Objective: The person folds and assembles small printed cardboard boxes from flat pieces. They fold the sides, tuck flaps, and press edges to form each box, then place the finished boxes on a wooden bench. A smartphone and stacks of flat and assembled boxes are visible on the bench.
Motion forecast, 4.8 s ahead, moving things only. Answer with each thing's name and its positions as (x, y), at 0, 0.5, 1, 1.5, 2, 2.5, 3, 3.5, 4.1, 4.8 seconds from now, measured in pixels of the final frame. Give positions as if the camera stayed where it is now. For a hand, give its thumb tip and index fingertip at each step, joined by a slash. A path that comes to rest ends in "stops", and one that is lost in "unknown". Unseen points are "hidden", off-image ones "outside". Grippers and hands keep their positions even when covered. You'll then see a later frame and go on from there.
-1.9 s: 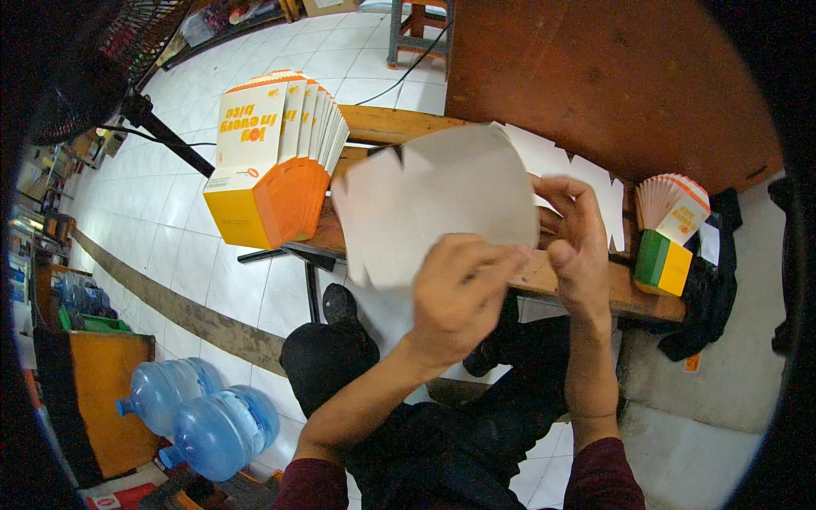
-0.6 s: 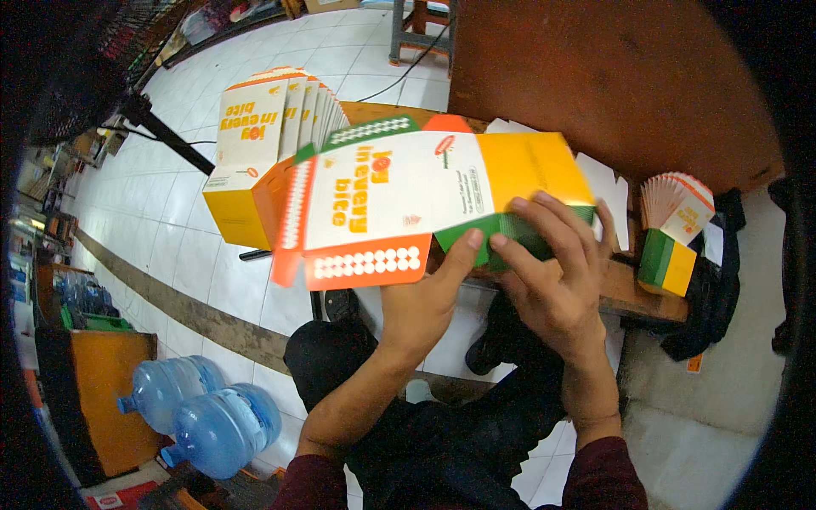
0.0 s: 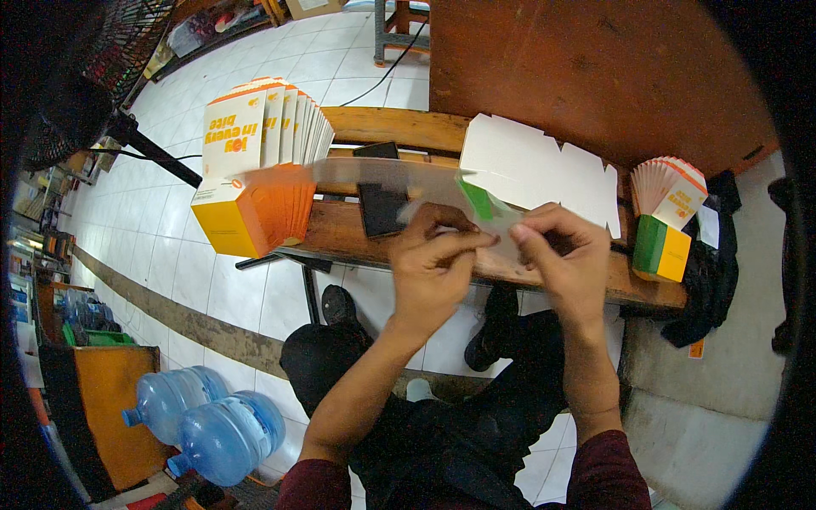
printed cardboard food box: (465, 198) (452, 217) (416, 222) (406, 220) (393, 235) (446, 170) (481, 257) (455, 294) (459, 258) (462, 278)
left hand: (468, 242)/(481, 226) (434, 214)/(429, 201) (472, 241)/(455, 220) (470, 244)/(454, 221) (453, 251)/(445, 226) (418, 238)/(413, 192) (471, 283)/(461, 218) (440, 292)/(432, 281) (437, 294)/(443, 287) (419, 282)/(414, 240)
right hand: (513, 235)/(514, 234) (499, 248)/(506, 234) (496, 222)/(497, 219) (487, 230)/(492, 224) (488, 237)/(493, 225) (545, 186)/(544, 151) (515, 291)/(512, 263) (491, 319)/(491, 295) (473, 299)/(466, 300) (517, 238)/(512, 217)

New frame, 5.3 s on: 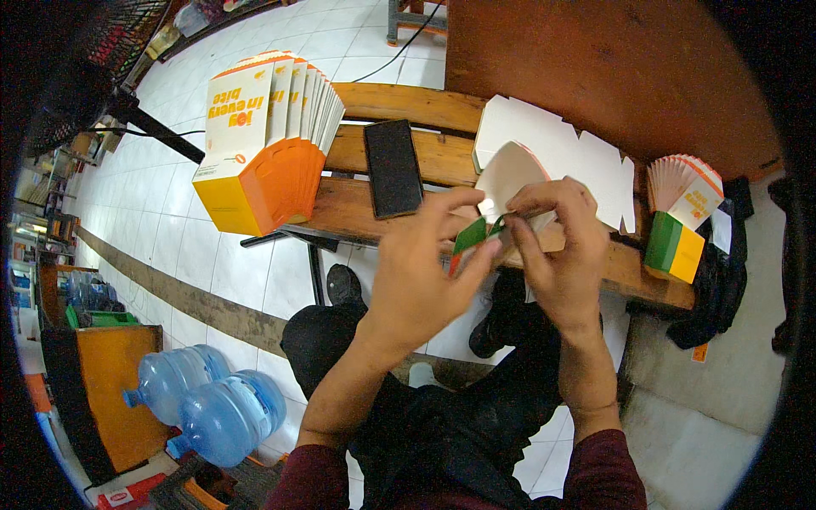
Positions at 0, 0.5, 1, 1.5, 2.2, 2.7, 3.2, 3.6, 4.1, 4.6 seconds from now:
printed cardboard food box: (504, 204) (556, 175) (521, 169) (515, 186) (502, 199) (496, 245) (465, 204) (462, 253) (460, 194) (452, 185)
left hand: (487, 236)/(470, 198) (478, 229)/(485, 201) (461, 260)/(499, 225) (460, 245)/(492, 212) (466, 252)/(468, 248) (479, 265)/(479, 235) (437, 205)/(441, 191) (457, 213)/(454, 193) (486, 223)/(481, 208) (485, 222)/(481, 190)
right hand: (514, 223)/(523, 208) (503, 246)/(503, 246) (491, 263)/(491, 262) (494, 258)/(496, 248) (493, 262)/(497, 248) (514, 274)/(513, 271) (478, 263)/(496, 206) (518, 237)/(516, 228) (504, 220)/(507, 214) (497, 215)/(502, 209)

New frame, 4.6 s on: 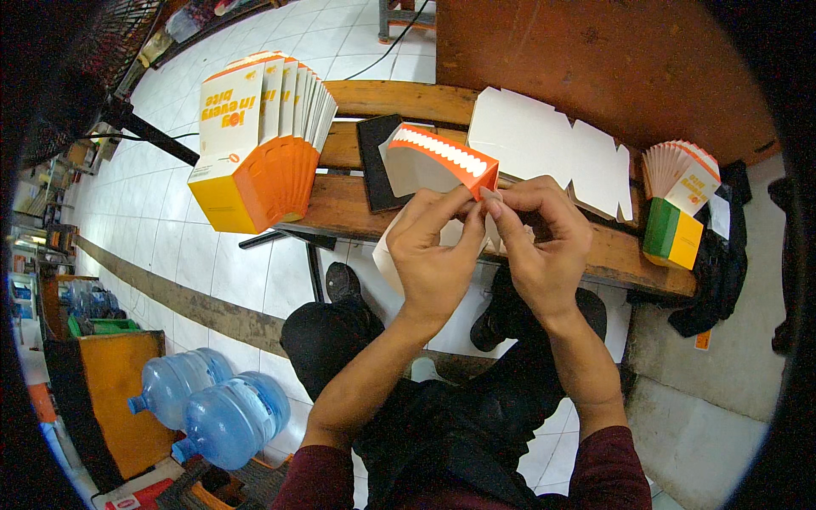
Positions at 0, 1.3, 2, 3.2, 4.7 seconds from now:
printed cardboard food box: (444, 176) (439, 202) (397, 287) (497, 234) (671, 207)
left hand: (479, 212)/(473, 179) (479, 242)/(476, 189) (374, 171)/(419, 161) (444, 185)/(455, 207) (483, 236)/(488, 200)
right hand: (490, 204)/(495, 197) (489, 191)/(482, 163) (522, 167)/(483, 162) (536, 176)/(508, 198) (666, 222)/(692, 203)

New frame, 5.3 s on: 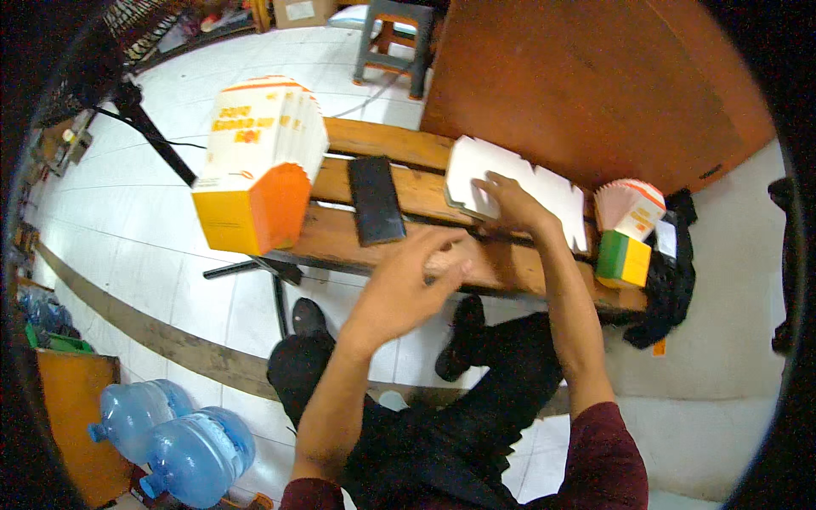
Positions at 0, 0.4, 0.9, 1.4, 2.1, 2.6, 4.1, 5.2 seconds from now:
printed cardboard food box: (520, 185) (507, 178) (500, 209) (522, 207) (504, 194) (502, 203) (489, 248) (476, 229)
left hand: (465, 266)/(462, 234) (453, 276)/(447, 245) (454, 241)/(454, 226) (447, 229)/(442, 216) (452, 255)/(474, 224) (453, 258)/(476, 208) (432, 255)/(432, 238) (457, 238)/(456, 219)
right hand: (488, 228)/(477, 181) (504, 203)/(498, 187) (492, 217)/(498, 207) (479, 253)/(476, 244) (483, 250)/(484, 250) (480, 253)/(481, 221) (499, 255)/(503, 237) (478, 229)/(480, 228)

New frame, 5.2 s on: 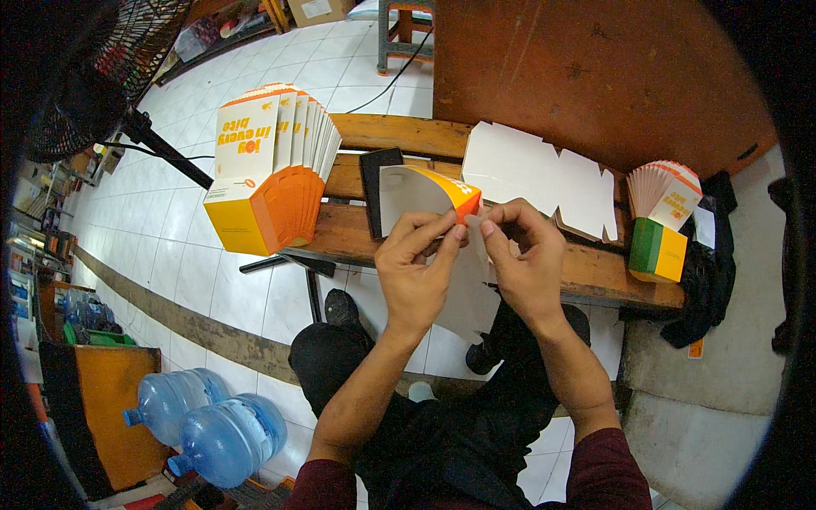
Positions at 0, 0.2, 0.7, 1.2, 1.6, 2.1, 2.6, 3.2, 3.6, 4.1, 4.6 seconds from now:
printed cardboard food box: (446, 229) (445, 227) (442, 227) (424, 216) (439, 229) (438, 229) (476, 217) (407, 190) (431, 203) (466, 215) (418, 219)
left hand: (459, 233)/(457, 213) (458, 231)/(455, 210) (462, 231)/(457, 211) (460, 235)/(460, 214) (459, 238)/(464, 224) (442, 233)/(437, 207) (376, 232)/(446, 204) (441, 241)/(426, 206) (454, 226)/(451, 203) (470, 227)/(471, 206) (470, 233)/(453, 212)
right hand: (480, 222)/(484, 221) (480, 222)/(483, 220) (477, 223)/(477, 223) (483, 226)/(485, 228) (479, 233)/(480, 232) (469, 252)/(459, 205) (566, 210)/(562, 187) (578, 203)/(612, 164) (508, 231)/(512, 212) (509, 230)/(513, 230) (486, 230)/(492, 230)

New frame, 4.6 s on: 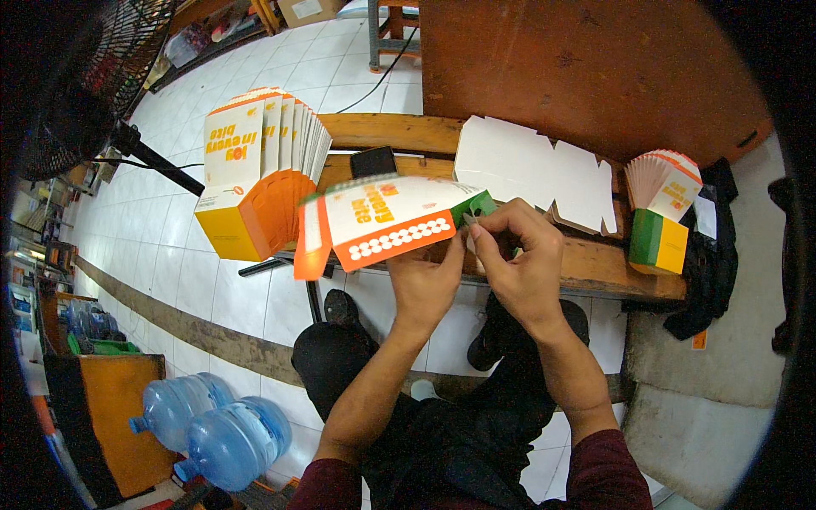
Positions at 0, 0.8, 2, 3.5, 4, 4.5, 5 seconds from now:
printed cardboard food box: (408, 219) (379, 192) (456, 331) (439, 318) (444, 340) (465, 235) (476, 227)
left hand: (462, 232)/(443, 211) (456, 236)/(438, 210) (436, 312)/(428, 309) (420, 315)/(427, 293) (416, 308)/(412, 264) (441, 266)/(425, 239) (456, 263)/(455, 249)
right hand: (477, 228)/(484, 228) (472, 238)/(466, 213) (479, 335)/(467, 309) (454, 312)/(449, 309) (487, 273)/(481, 265) (467, 253)/(478, 233) (482, 238)/(495, 224)

